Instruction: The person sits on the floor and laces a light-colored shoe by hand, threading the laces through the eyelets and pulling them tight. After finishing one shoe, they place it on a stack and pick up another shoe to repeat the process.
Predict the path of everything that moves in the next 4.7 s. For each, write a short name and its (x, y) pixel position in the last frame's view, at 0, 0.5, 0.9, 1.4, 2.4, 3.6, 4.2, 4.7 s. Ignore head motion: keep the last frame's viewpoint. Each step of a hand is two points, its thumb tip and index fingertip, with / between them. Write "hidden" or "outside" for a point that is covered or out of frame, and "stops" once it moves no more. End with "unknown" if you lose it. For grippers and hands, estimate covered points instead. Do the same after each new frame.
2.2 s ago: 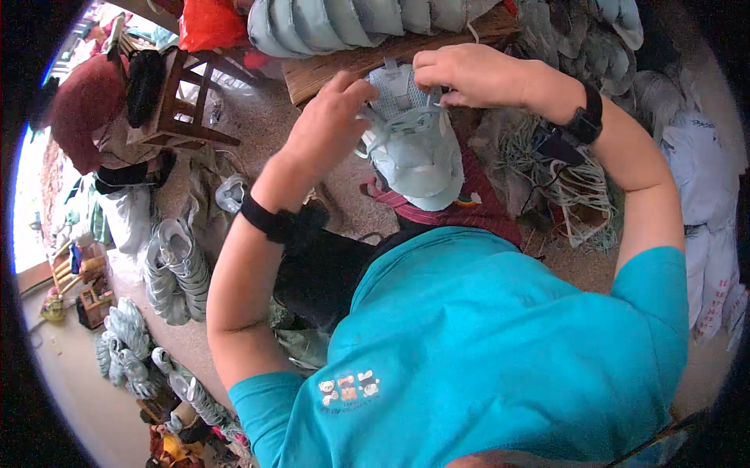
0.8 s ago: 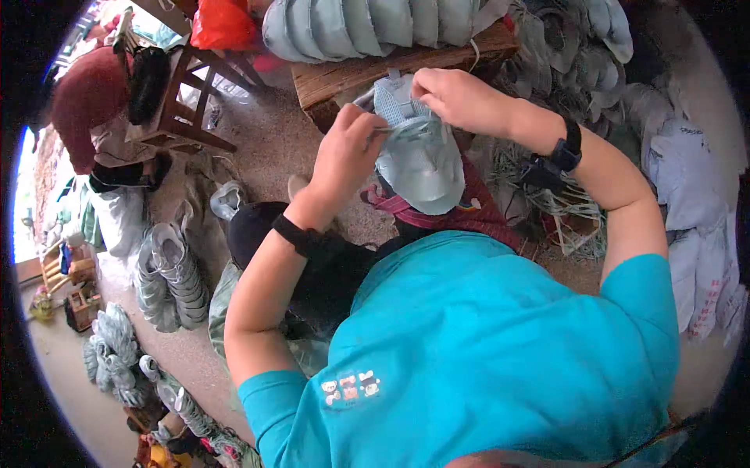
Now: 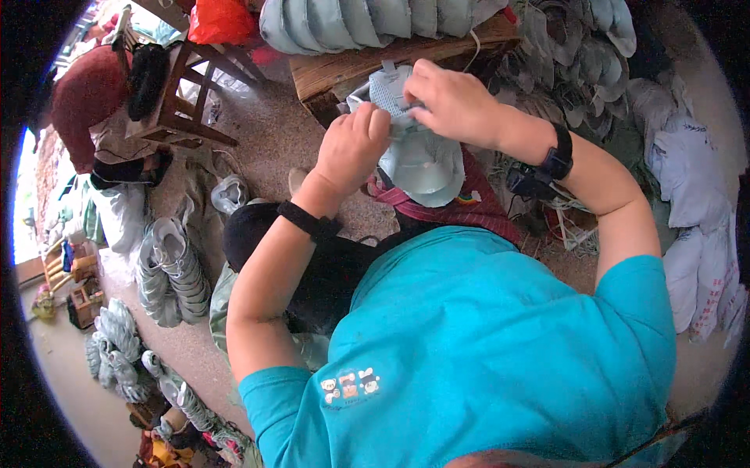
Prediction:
light blue shoelace: (402, 119) (413, 113) (413, 122) (413, 124) (375, 125) (393, 102) (400, 115) (399, 104)
left hand: (383, 131)/(379, 122) (378, 136)/(375, 121) (401, 135)/(390, 126) (403, 125)/(400, 122) (341, 103)/(347, 100) (389, 111)/(381, 103) (385, 117)/(381, 100) (396, 108)/(392, 106)
right hand: (417, 105)/(417, 93) (445, 87)/(446, 81) (434, 115)/(428, 106) (437, 122)/(434, 112) (405, 107)/(412, 93) (202, 85)/(205, 88) (412, 86)/(417, 79) (420, 88)/(432, 84)

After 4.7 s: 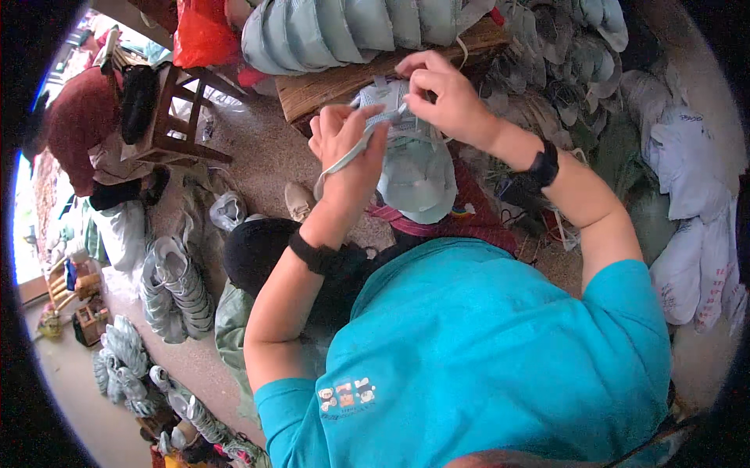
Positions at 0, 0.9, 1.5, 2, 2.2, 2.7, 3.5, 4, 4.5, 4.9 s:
light blue shoelace: (387, 121) (393, 117) (386, 126) (402, 116) (405, 116) (396, 121) (389, 133) (392, 134) stops
left hand: (383, 126)/(379, 124) (231, 118)/(259, 97) (201, 148)/(214, 140) (369, 146)/(356, 141) (392, 139)/(375, 130) (211, 136)/(227, 139) (178, 169)/(188, 151) (344, 129)/(346, 126) (353, 134)/(341, 127) (349, 138)/(350, 119)
right hand: (407, 103)/(419, 98) (487, 64)/(473, 66) (434, 130)/(428, 116) (488, 75)/(477, 79) (539, 36)/(518, 34) (615, 14)/(603, 9) (426, 103)/(429, 107) (429, 113)/(439, 123) (432, 108)/(428, 98) (435, 108)/(415, 91)

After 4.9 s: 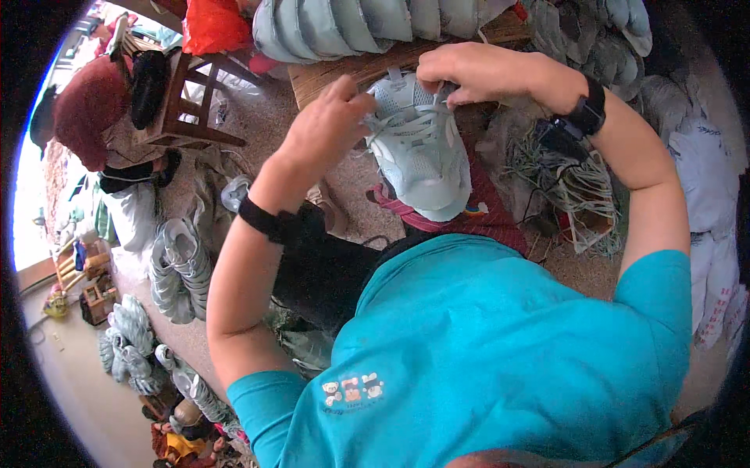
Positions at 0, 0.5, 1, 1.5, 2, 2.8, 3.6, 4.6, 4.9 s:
light blue shoe upper: (420, 147) (420, 147) (419, 148) (419, 148) (419, 148) (417, 147) (419, 146) (426, 144) (487, 154)
light blue shoelace: (410, 123) (410, 125) (396, 129) (415, 122) (410, 113) (407, 118) (409, 118) (414, 121) hidden
left hand: (363, 129)/(365, 110) (379, 118)/(371, 123) (354, 33)/(355, 49) (379, 73)/(402, 74) (335, 127)/(331, 140) (360, 127)/(362, 142) (363, 120)/(357, 110) (371, 109)/(366, 92) (441, 166)/(434, 98)
right hand: (453, 102)/(433, 84) (427, 104)/(439, 98) (398, 61)/(386, 72) (376, 41)/(366, 50) (481, 68)/(479, 59) (439, 89)/(432, 77) (439, 95)/(441, 90) (437, 71)/(417, 87) (508, 65)/(462, 92)

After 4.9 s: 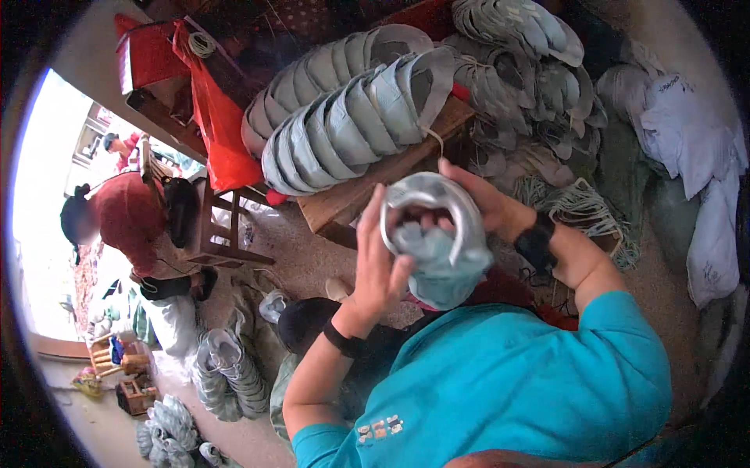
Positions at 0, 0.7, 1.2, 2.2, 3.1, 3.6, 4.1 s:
light blue shoe upper: (436, 236) (547, 176) (497, 140) (441, 81) (450, 63) (448, 84) (445, 79)
stack of nested shoe uppers: (352, 126) (352, 126) (352, 126) (367, 124) (378, 108) (363, 127) (359, 117)
white tying strap: (438, 140) (451, 129) (459, 121) hidden hidden hidden (446, 133)
green woven sack: (280, 404) (280, 404) (280, 404) (280, 404) (324, 411) (336, 378) (336, 378)
left hand: (408, 254)/(395, 207) (443, 155)/(448, 141) (448, 135)/(448, 129) (245, 307)/(241, 302) (276, 400)/(276, 401) (448, 167)/(463, 131) (441, 124)/(442, 112)
right hand: (448, 155)/(419, 193) (610, 166)/(515, 148) (504, 125)/(472, 128) (441, 104)/(435, 103) (450, 87)/(449, 81) (427, 132)/(426, 127) (439, 125)/(433, 119)

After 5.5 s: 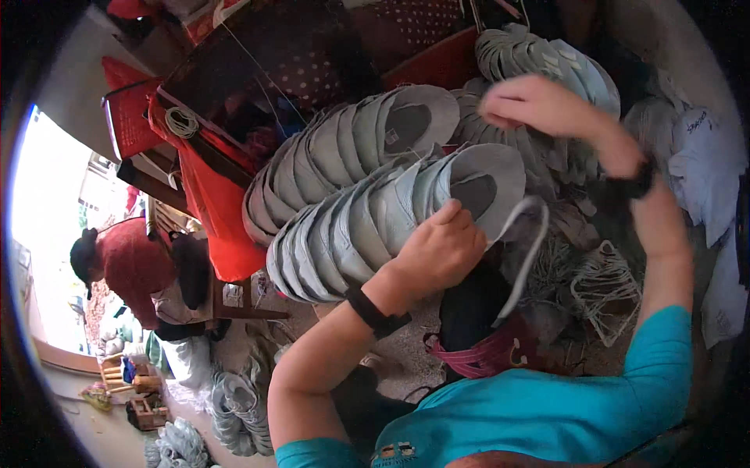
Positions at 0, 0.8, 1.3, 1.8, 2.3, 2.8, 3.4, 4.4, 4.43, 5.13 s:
light blue shoe upper: (480, 190) (471, 196) (472, 195) (475, 205) (475, 205) (475, 205) (458, 197) (428, 248) (441, 250) (485, 293)
stack of nested shoe uppers: (375, 228) (359, 237) (360, 240) (396, 238) (396, 238) (396, 238) (381, 243) (374, 305) (380, 306) (435, 363)
stack of nested shoe uppers: (346, 146) (326, 158) (333, 149) (333, 149) (333, 149) (333, 149) (355, 143) (320, 201) (327, 205) (312, 302)
white tying strap: (537, 228) (488, 247) (479, 239) (431, 188) (423, 206) (421, 205) (358, 169) (215, 188) (193, 183) (599, 174)
left hand: (470, 253)/(466, 247) (469, 255)/(465, 247) (462, 235)/(467, 222) (395, 130)/(406, 131) (374, 171)/(383, 161) (368, 163)/(380, 145) (276, 138)/(284, 150) (153, 199)/(161, 221) (166, 211)/(175, 233) (566, 202)/(555, 132)
right hand: (497, 115)/(495, 122) (413, 160)/(409, 152) (402, 111)/(409, 119) (414, 129)/(412, 142) (408, 151)/(404, 151) (375, 163)/(380, 163) (432, 149)/(452, 164) (435, 123)/(459, 150) (456, 134)/(478, 160) (475, 191)/(487, 228)

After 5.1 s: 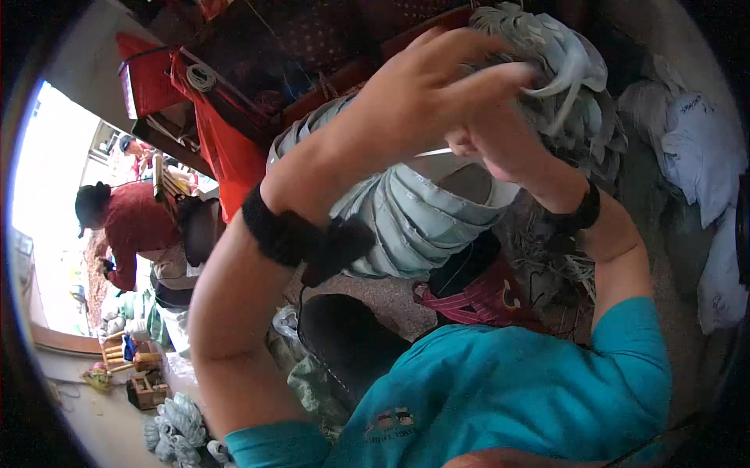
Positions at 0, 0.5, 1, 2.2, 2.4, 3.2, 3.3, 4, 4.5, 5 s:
stack of nested shoe uppers: (410, 222) (417, 220) (408, 221) (391, 223) (391, 223) (471, 15) outside (497, 10) hidden hidden
stack of nested shoe uppers: (311, 131) (361, 116) (366, 104) (373, 123) (367, 121) outside outside outside hidden hidden
white tying strap: (551, 88) (440, 135) (428, 213) (444, 201) (444, 201) (444, 201) hidden hidden hidden hidden
green woven sack: (314, 392) (314, 392) (314, 392) (314, 392) (314, 392) (314, 392) (314, 392) (314, 392) (334, 432) (328, 437)
left hand: (505, 84)/(499, 49) (411, 144)/(417, 141) (397, 144)/(404, 133) (262, 230)/(258, 226) (291, 242)/(292, 232) (279, 144)/(329, 99) (317, 162)/(359, 129) (273, 380)/(277, 371) (354, 391)/(352, 392) (307, 443)/(302, 449)
right hand: (443, 99)/(456, 130) (475, 106)/(460, 121) (538, 310)/(517, 300) (426, 157)/(430, 155) (377, 149)/(373, 138) outside outside (518, 23)/(534, 14) (449, 95)/(436, 78) (295, 287)/(279, 290)

